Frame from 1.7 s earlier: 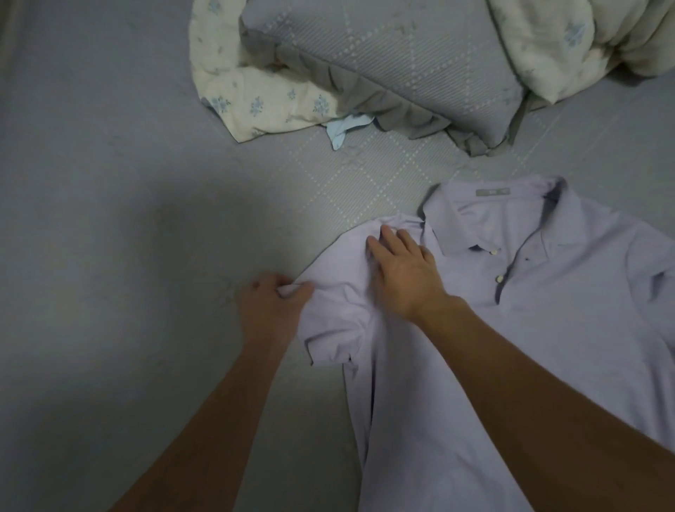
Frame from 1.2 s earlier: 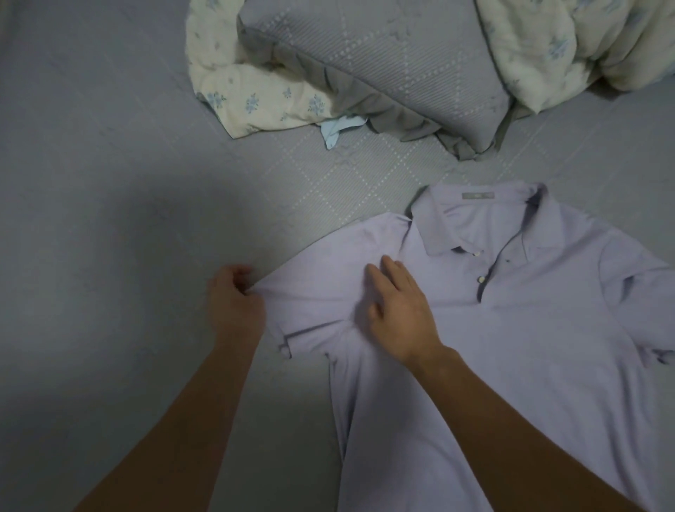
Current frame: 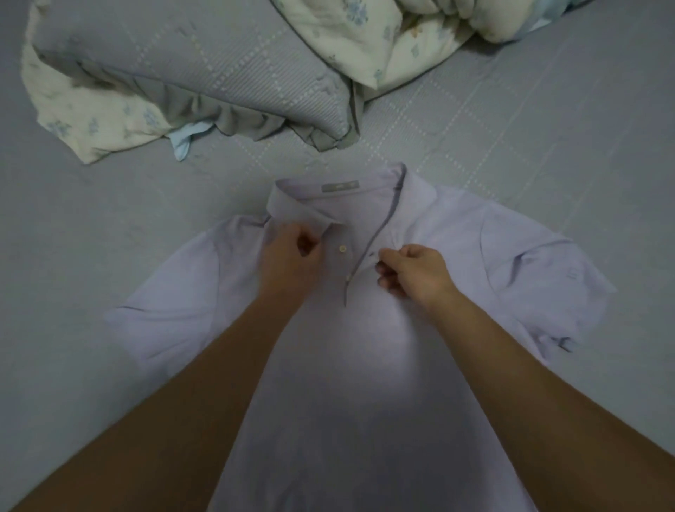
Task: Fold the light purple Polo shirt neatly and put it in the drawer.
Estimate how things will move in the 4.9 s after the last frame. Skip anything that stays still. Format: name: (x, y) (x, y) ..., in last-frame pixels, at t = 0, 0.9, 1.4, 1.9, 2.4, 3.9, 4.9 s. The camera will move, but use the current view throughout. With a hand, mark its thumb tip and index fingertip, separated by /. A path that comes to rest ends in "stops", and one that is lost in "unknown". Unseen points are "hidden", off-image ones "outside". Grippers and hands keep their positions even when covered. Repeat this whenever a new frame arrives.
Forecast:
left hand: (318, 244)/(314, 244) (346, 278)/(349, 284) (345, 280)/(350, 285) (353, 272)/(351, 274) (350, 278)/(351, 274) (332, 244)/(335, 234) (346, 245)/(343, 250)
right hand: (381, 254)/(388, 266) (366, 278)/(373, 288) (360, 280)/(358, 276) (362, 283)/(357, 279) (362, 278)/(359, 277) (352, 247)/(360, 255) (367, 249)/(368, 266)

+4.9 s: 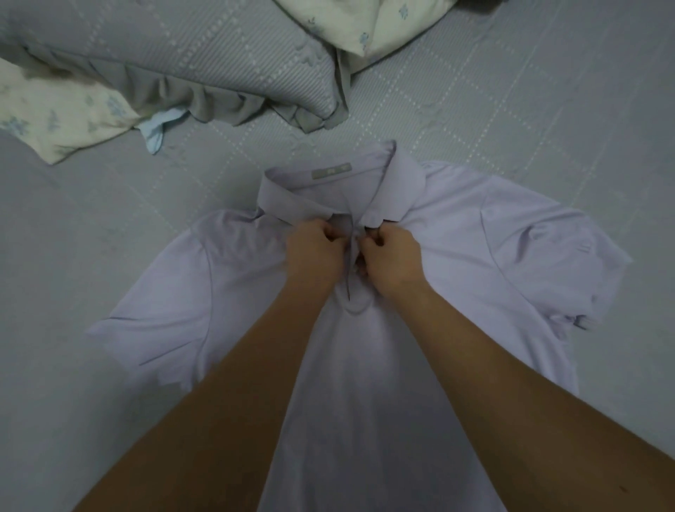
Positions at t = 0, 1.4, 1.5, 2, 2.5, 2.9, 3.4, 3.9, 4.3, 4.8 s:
light purple polo shirt: (361, 364) (358, 362) (357, 361) (357, 362) (376, 360) (390, 369) (428, 395) (461, 363) (494, 363) (497, 370)
left hand: (341, 234)/(338, 239) (349, 223)/(346, 228) (346, 224)/(344, 230) (343, 234)/(329, 229) (258, 292)/(231, 255) (378, 333)/(369, 287) (484, 310)/(473, 263) (572, 219)/(574, 204) (579, 189)/(570, 193) (621, 238)/(615, 229)
right hand: (365, 236)/(367, 254) (355, 245)/(353, 243) (355, 241)/(353, 241) (353, 236)/(358, 244) (475, 285)/(491, 239) (483, 290)/(497, 241) (514, 302)/(528, 253) (608, 283)/(622, 279) (627, 301)/(630, 318) (616, 295)/(626, 313)

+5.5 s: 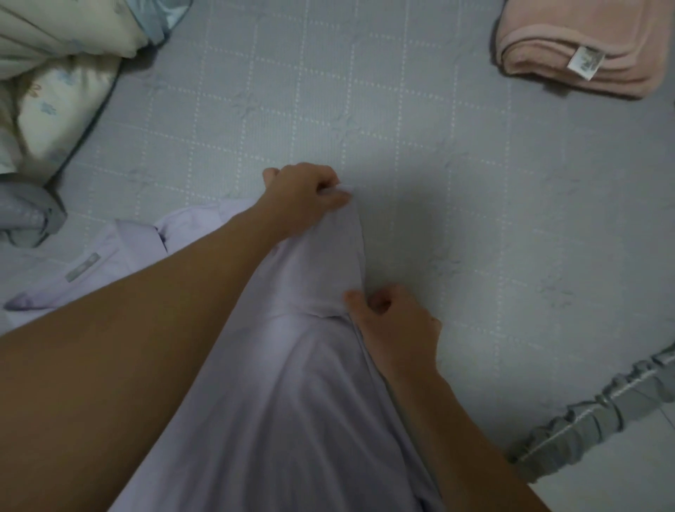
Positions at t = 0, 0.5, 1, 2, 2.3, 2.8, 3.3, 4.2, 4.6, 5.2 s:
light purple polo shirt: (258, 391) (168, 408) (184, 450) outside outside (126, 488) (190, 464) (228, 477) (222, 505) (178, 495)
left hand: (348, 185)/(329, 195) (258, 259)/(240, 223) (36, 489)/(20, 456) outside outside outside/(2, 491) outside outside outside outside
right hand: (353, 288)/(368, 301) (303, 349)/(308, 301) (290, 356)/(339, 307) outside outside (111, 474)/(128, 414) (314, 501)/(337, 431) outside outside (395, 455)/(380, 449)

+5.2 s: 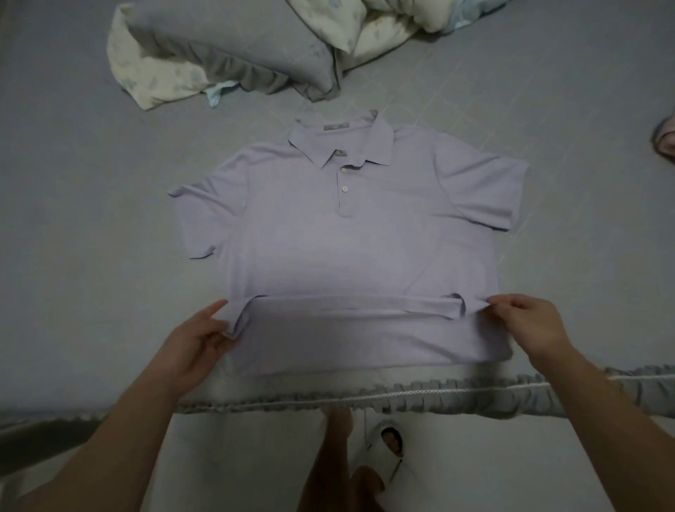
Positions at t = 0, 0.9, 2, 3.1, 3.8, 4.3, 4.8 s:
light purple polo shirt: (359, 259) (353, 247) (349, 235) (353, 242) (352, 245) (353, 241) (353, 238)
left hand: (228, 329)/(236, 305) (238, 275)/(235, 277) (208, 214)/(206, 203) (274, 282)/(258, 261) (277, 288)/(273, 263) (279, 274)/(273, 277) (261, 263)/(256, 273)
right hand: (492, 312)/(485, 304) (477, 287)/(478, 292) (434, 178)/(438, 176) (439, 294)/(450, 272) (438, 289)/(451, 265) (440, 279)/(446, 280) (436, 287)/(439, 277)

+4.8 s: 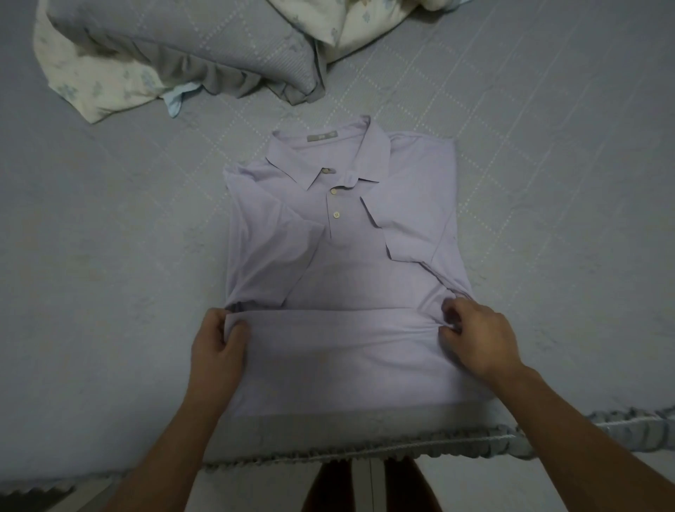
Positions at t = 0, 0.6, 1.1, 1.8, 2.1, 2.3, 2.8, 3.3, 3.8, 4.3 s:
light purple polo shirt: (348, 280) (347, 278) (348, 280) (350, 241) (350, 228) (352, 227) (354, 221) (351, 230) (354, 231) (349, 225)
left hand: (241, 324)/(236, 334) (229, 317)/(233, 311) (241, 309)/(237, 305) (196, 185)/(202, 176) (229, 161)/(222, 178) (228, 180)/(223, 207) (293, 168)/(285, 139) (282, 170)/(262, 143) (294, 191)/(282, 160) (251, 269)/(239, 277)
right hand: (445, 329)/(447, 316) (466, 308)/(469, 302) (478, 315)/(489, 324) (498, 162)/(489, 165) (457, 147)/(466, 156) (470, 178)/(474, 198) (424, 159)/(459, 132) (426, 168)/(455, 138) (426, 206)/(445, 174) (465, 286)/(459, 305)

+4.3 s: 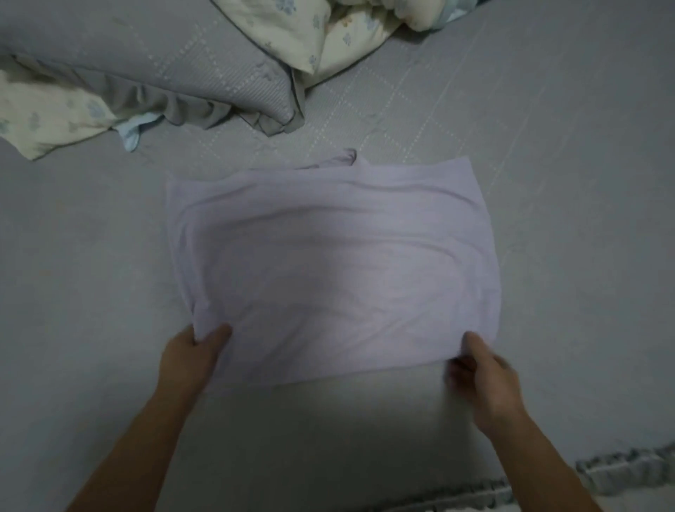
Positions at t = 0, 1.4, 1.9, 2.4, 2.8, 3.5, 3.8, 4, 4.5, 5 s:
light purple polo shirt: (337, 269) (405, 374) (422, 435) (441, 347) (421, 321) (412, 325) (434, 321) (427, 352) (408, 346) (434, 391)
left hand: (230, 324)/(217, 331) (306, 439)/(290, 426) outside (329, 315)/(337, 331) (354, 298)/(320, 288) (347, 380)/(344, 377) (344, 297)/(336, 296) (365, 269)/(346, 236) (400, 445)/(394, 439) (336, 471)/(358, 451)
right hand: (464, 334)/(458, 352) outside outside (564, 319)/(556, 324) (515, 315)/(520, 320) (501, 298)/(508, 305) (505, 362)/(505, 368) (426, 444)/(421, 435) (490, 401)/(501, 374) (525, 444)/(527, 415)

